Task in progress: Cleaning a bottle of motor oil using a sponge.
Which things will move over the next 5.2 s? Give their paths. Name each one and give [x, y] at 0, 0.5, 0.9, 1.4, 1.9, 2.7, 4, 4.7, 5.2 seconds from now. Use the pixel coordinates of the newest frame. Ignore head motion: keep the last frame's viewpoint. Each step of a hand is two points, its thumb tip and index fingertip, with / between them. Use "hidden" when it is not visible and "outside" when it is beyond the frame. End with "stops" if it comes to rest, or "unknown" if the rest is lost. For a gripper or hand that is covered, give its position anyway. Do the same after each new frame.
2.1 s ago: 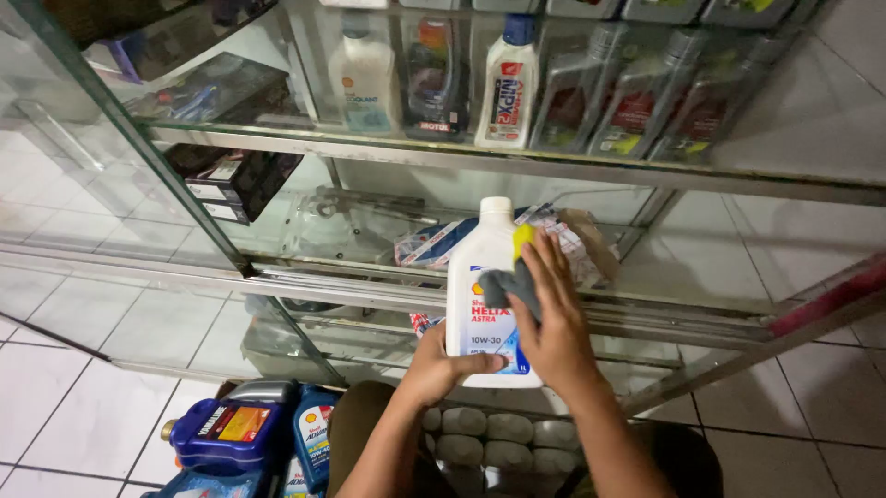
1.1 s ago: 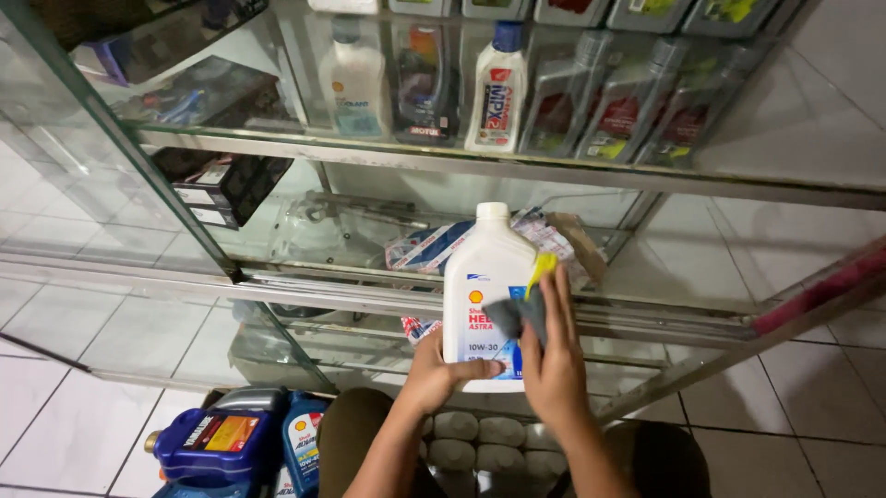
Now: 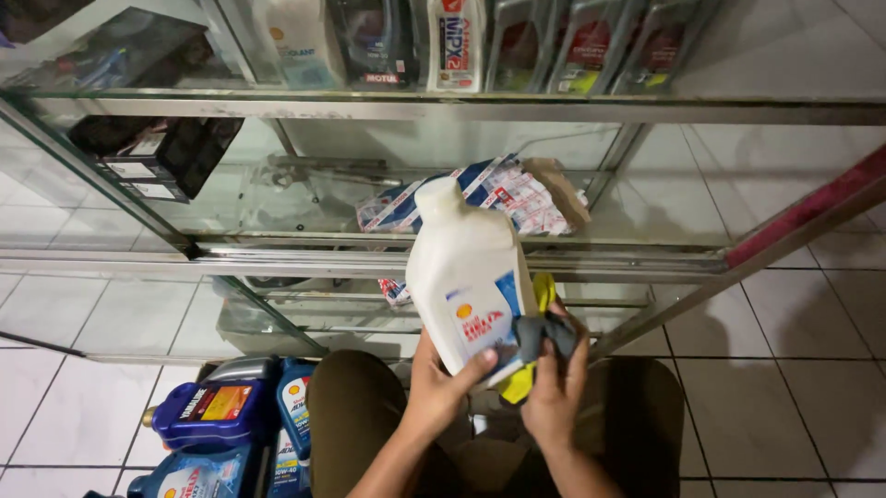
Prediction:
white Shell Helix oil bottle: [469, 292] [482, 275] [461, 260] [421, 276] [428, 257] [423, 250] [425, 246] [428, 252] [433, 244]
yellow and gray cleaning cloth: [539, 339] [529, 348] [520, 322] [499, 326] [518, 284] [433, 228] [440, 224] [472, 271] [444, 276]
left hand: [491, 361]/[468, 319] [475, 347]/[462, 290] [459, 318]/[449, 253] [437, 339]/[409, 281] [405, 229]/[391, 210] [415, 205]/[400, 209] [405, 200]/[401, 189] [398, 210]/[402, 191] [379, 190]/[401, 194]
right hand: [542, 348]/[556, 310] [515, 356]/[540, 295] [504, 331]/[528, 274] [479, 338]/[497, 276] [501, 295]/[521, 246] [415, 246]/[447, 181] [419, 236]/[421, 176] [468, 297]/[479, 237] [406, 300]/[401, 247]

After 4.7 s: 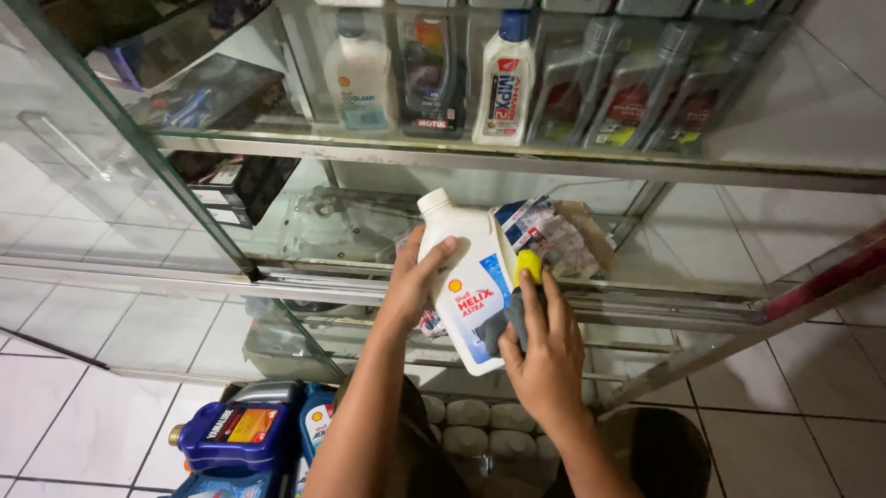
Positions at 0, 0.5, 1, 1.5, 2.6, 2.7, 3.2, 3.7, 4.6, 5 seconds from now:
white Shell Helix oil bottle: [471, 286] [475, 279] [480, 284] [484, 296] [487, 357] [502, 380] [466, 338] [478, 347] [505, 324] [492, 322]
yellow and gray cleaning cloth: [515, 307] [488, 310] [479, 308] [545, 352] [512, 331] [519, 340] [522, 373] [568, 358] [597, 395] [521, 442]
left hand: [447, 246]/[448, 227] [429, 225]/[447, 230] [429, 230]/[445, 237] [428, 234]/[446, 243] [493, 362]/[476, 320] [508, 388]/[491, 324] [464, 350]/[442, 300] [459, 381]/[420, 340] [492, 360]/[475, 325] [503, 414]/[476, 305]
right hand: [509, 331]/[524, 275] [449, 330]/[450, 280] [421, 345]/[424, 285] [516, 363]/[571, 328] [493, 335]/[497, 279] [493, 324]/[496, 286] [483, 404]/[513, 355] [588, 372]/[573, 340] [552, 416]/[632, 368] [504, 481]/[531, 432]

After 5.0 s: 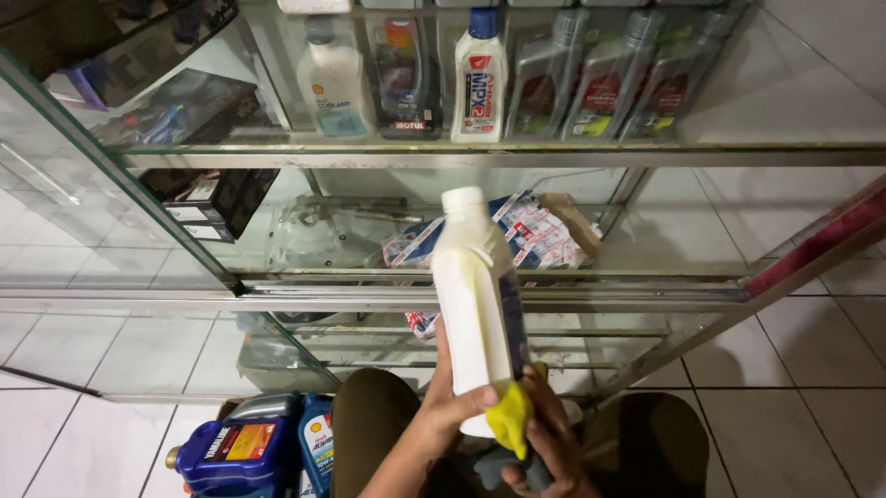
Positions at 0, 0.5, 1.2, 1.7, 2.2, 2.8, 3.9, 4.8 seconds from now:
white Shell Helix oil bottle: [479, 315] [490, 368] [454, 339] [466, 352] [466, 349] [503, 388] [477, 353] [493, 349]
yellow and gray cleaning cloth: [515, 432] [540, 354] [505, 349] [510, 341] [497, 378] [583, 291] [503, 358] [486, 395]
left hand: [495, 405]/[463, 300] [478, 468]/[479, 342] [446, 436]/[459, 356] [459, 437]/[473, 364] [450, 435]/[468, 360] [472, 473]/[498, 354] [477, 442]/[451, 326] [483, 451]/[464, 334]
right hand: [501, 472]/[524, 421] [544, 373]/[554, 294] [503, 372]/[526, 304] [508, 347]/[528, 284] [490, 396]/[516, 334] [622, 279]/[561, 246] [501, 388]/[509, 355] [474, 435]/[481, 400]

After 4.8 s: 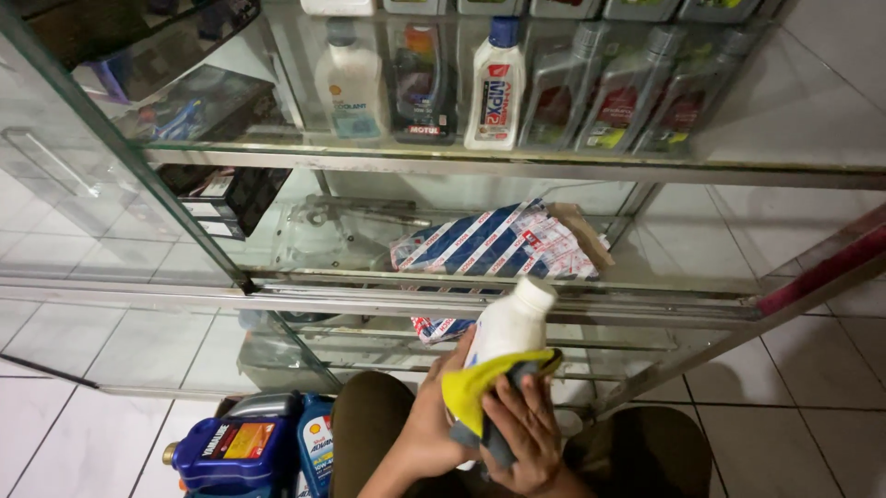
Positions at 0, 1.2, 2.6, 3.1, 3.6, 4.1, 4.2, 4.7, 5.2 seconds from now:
white Shell Helix oil bottle: [504, 349] [456, 359] [459, 347] [469, 354] [460, 345] [464, 365] [480, 358] [465, 363] [459, 368]
yellow and gray cleaning cloth: [494, 394] [512, 335] [553, 349] [572, 323] [527, 340] [506, 333] [462, 343] [529, 304] [511, 326]
left hand: [490, 449]/[476, 332] [444, 450]/[453, 363] [450, 409]/[429, 336] [434, 415]/[432, 361] [459, 414]/[432, 355] [467, 426]/[453, 340] [465, 428]/[453, 341] [465, 430]/[455, 337] [467, 423]/[456, 337]
right hand: [481, 434]/[489, 399] [502, 356]/[518, 293] [530, 393]/[543, 371] [568, 356]/[575, 321] [484, 412]/[498, 367] [493, 369]/[486, 318] [452, 432]/[436, 371] [553, 332]/[548, 298] [514, 364]/[523, 335]

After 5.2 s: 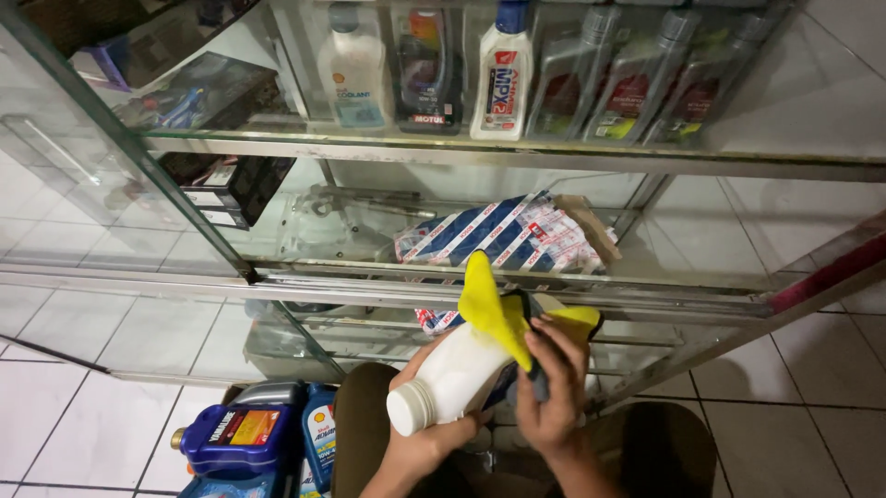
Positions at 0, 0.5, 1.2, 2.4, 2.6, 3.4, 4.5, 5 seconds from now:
white Shell Helix oil bottle: [464, 367] [461, 346] [462, 351] [473, 380] [462, 362] [536, 320] [491, 304] [491, 293]
yellow and gray cleaning cloth: [518, 324] [653, 381] [510, 359] [608, 360] [587, 385] [575, 424] [551, 395] [499, 320]
left hand: [472, 423]/[461, 335] [446, 406]/[413, 333] [461, 418]/[435, 349] [430, 442]/[430, 369] [420, 452]/[420, 380] [482, 373]/[514, 341] [491, 377]/[491, 335] [478, 371]/[482, 330]
right hand: [520, 363]/[529, 333] [702, 387]/[713, 358] [477, 397]/[494, 354] [588, 382]/[599, 349] [567, 406]/[577, 379] [559, 397]/[595, 395] [539, 403]/[553, 350] [473, 362]/[479, 302]

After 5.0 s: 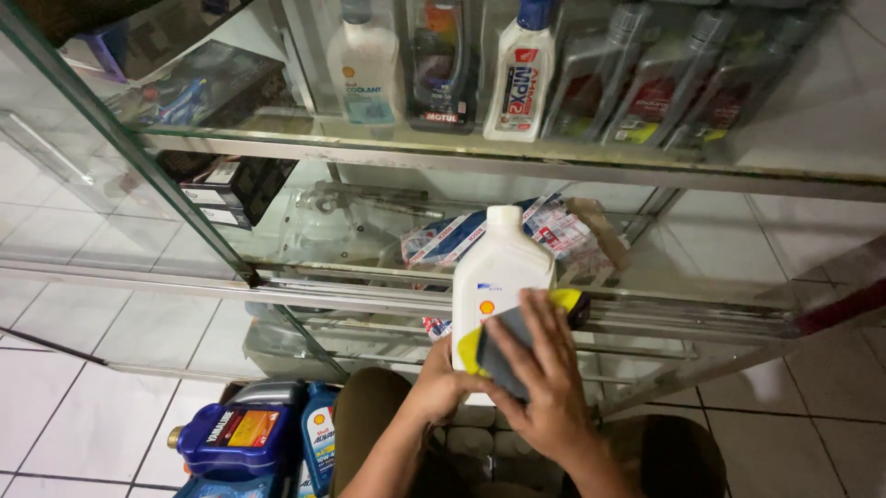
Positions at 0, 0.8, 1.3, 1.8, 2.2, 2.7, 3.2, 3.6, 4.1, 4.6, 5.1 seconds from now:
yellow and gray cleaning cloth: [512, 339] [513, 326] [531, 260] [485, 265] [486, 270] [489, 275] [488, 277] [484, 299] [533, 295] [541, 267] [493, 230]
right hand: [483, 383]/[491, 319] [491, 347]/[513, 296] [509, 279]/[529, 230] [456, 301]/[449, 257] [452, 301]/[451, 262] [452, 306]/[450, 266] [452, 307]/[450, 268] [451, 333]/[440, 289] [513, 317]/[538, 265] [522, 293]/[550, 240] [468, 258]/[472, 214]

